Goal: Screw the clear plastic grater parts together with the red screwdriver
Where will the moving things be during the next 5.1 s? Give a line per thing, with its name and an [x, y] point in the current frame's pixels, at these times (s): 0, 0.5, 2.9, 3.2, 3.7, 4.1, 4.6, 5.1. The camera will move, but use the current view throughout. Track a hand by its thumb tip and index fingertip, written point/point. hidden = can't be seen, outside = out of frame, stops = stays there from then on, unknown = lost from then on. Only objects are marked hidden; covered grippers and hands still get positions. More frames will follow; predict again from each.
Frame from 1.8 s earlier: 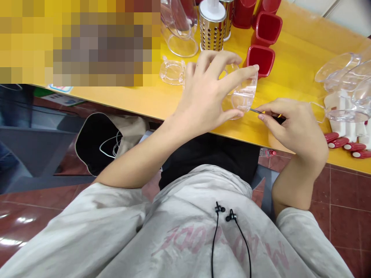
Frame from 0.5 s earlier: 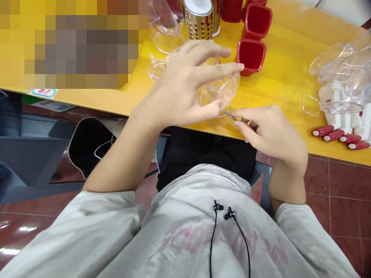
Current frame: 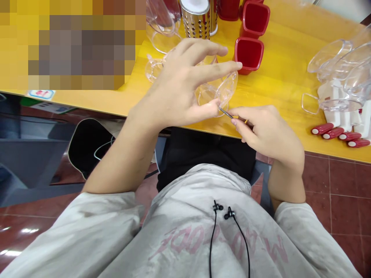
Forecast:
left hand: [226, 104]/[239, 67] [224, 105]/[240, 67] [220, 104]/[240, 63] [219, 102]/[240, 63] [222, 104]/[240, 64] [222, 106]/[240, 64] [222, 105]/[240, 64] [225, 109]/[251, 55]
right hand: [235, 121]/[232, 133] [235, 121]/[233, 132] [237, 117]/[228, 125] [236, 118]/[231, 129] [236, 116]/[233, 131] [235, 118]/[228, 123] [234, 120]/[225, 117] [237, 115]/[229, 121]

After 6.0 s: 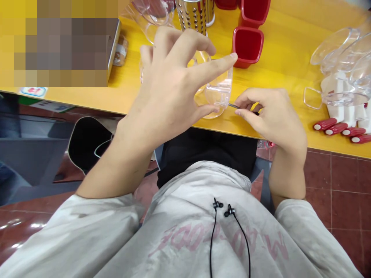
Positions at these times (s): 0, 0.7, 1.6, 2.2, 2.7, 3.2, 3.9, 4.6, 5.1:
red-handled screwdriver: [249, 111] [251, 111] [258, 103] [262, 108] [275, 100] [268, 88] [251, 93] [266, 93] [273, 88]
clear plastic grater housing: [206, 83] [205, 86] [208, 77] [208, 77] [208, 77] [213, 81] [222, 93] [223, 94] [226, 93]
left hand: [225, 102]/[239, 56] [229, 109]/[232, 61] [228, 103]/[234, 47] [247, 95]/[239, 98] [279, 29]/[255, 31] [244, 95]/[236, 51] [238, 108]/[248, 72] [246, 119]/[251, 69] [249, 111]/[252, 66]
right hand: [238, 112]/[231, 113] [236, 112]/[232, 116] [245, 104]/[243, 106] [248, 110]/[243, 111] [263, 102]/[258, 104] [260, 87]/[250, 91] [241, 88]/[234, 102] [257, 93]/[257, 102] [245, 87]/[250, 78]

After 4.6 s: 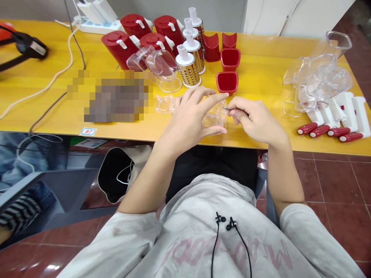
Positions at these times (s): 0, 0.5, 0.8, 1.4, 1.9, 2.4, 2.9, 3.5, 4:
red-handled screwdriver: [238, 111] [244, 106] [244, 108] [297, 105] [214, 139] [212, 144] [214, 176] [217, 167] [221, 160]
clear plastic grater housing: [211, 116] [213, 115] [218, 112] [237, 110] [229, 104] stops
small clear plastic cover: hidden hidden [227, 107] [262, 108] [153, 140] [138, 134] [147, 128] [143, 125] [139, 122]
left hand: [230, 132]/[227, 96] [232, 126]/[228, 94] [231, 126]/[228, 92] [244, 113]/[258, 76] [168, 136]/[191, 127] [159, 130]/[151, 116] [158, 128]/[155, 122] [176, 118]/[174, 104] [196, 113]/[190, 80]
right hand: [231, 112]/[233, 118] [222, 110]/[227, 102] [219, 122]/[221, 93] [262, 104]/[264, 85] [178, 144]/[196, 115] [185, 134]/[197, 142] [203, 172]/[211, 179] [208, 166]/[212, 170] [211, 170]/[210, 162]

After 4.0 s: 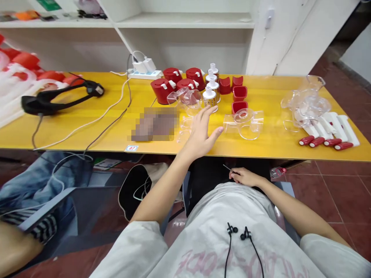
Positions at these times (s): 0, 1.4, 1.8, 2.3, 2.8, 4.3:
red-handled screwdriver: [235, 172] [276, 131] [282, 133] [271, 119] [267, 86] [245, 92]
clear plastic grater housing: [246, 124] [250, 129] [260, 130] [266, 112] [264, 87] [264, 91]
clear plastic grater housing: [188, 100] [188, 100] [188, 100] [188, 100] [188, 100] [189, 67]
red plastic food pusher: [240, 93] [240, 93] [240, 93] [240, 93] [240, 93] [228, 94]
left hand: [223, 130]/[217, 108] [236, 137]/[232, 121] [236, 136]/[231, 119] [231, 133]/[228, 119] [206, 111]/[198, 86] [196, 81]/[190, 44]
right hand: [227, 182]/[225, 175] [259, 136]/[267, 114] [265, 139]/[274, 121] [267, 118]/[284, 102] [265, 84]/[281, 78] [235, 88]/[237, 92]

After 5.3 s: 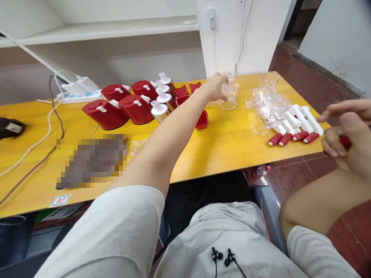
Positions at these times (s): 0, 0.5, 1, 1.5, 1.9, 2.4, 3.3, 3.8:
red-handled screwdriver: [257, 104] [292, 107] [264, 120] [228, 136] [225, 141] [213, 144] [209, 141] [225, 133]
clear plastic grater housing: [270, 110] [268, 108] [237, 124] [198, 142] [186, 153] [181, 161] [186, 159] [191, 153]
left hand: [233, 106]/[228, 83] [235, 99]/[234, 70] [225, 155]/[201, 119] [205, 155]/[190, 130] [175, 150]/[183, 132] [158, 144]/[195, 145] [152, 131]/[177, 145] [180, 156]/[170, 134]

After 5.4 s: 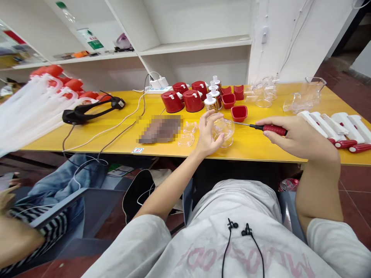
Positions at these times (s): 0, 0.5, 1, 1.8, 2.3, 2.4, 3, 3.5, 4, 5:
red-handled screwdriver: [264, 127] [255, 129] [254, 127] [255, 126] [254, 125] [252, 124] [255, 123] [255, 122] [257, 123] [260, 124]
left hand: [226, 134]/[222, 117] [229, 135]/[224, 117] [231, 135]/[225, 118] [232, 135]/[225, 117] [232, 135]/[224, 117] [232, 136]/[224, 117] [232, 137]/[228, 118] stops
right hand: [266, 132]/[253, 127] [255, 130]/[244, 128] [254, 128]/[245, 128] [250, 124]/[248, 126] [250, 128]/[247, 125] [250, 126]/[251, 131] [253, 124]/[260, 133] [252, 123]/[264, 133] [258, 126]/[260, 133] [263, 118]/[270, 131]

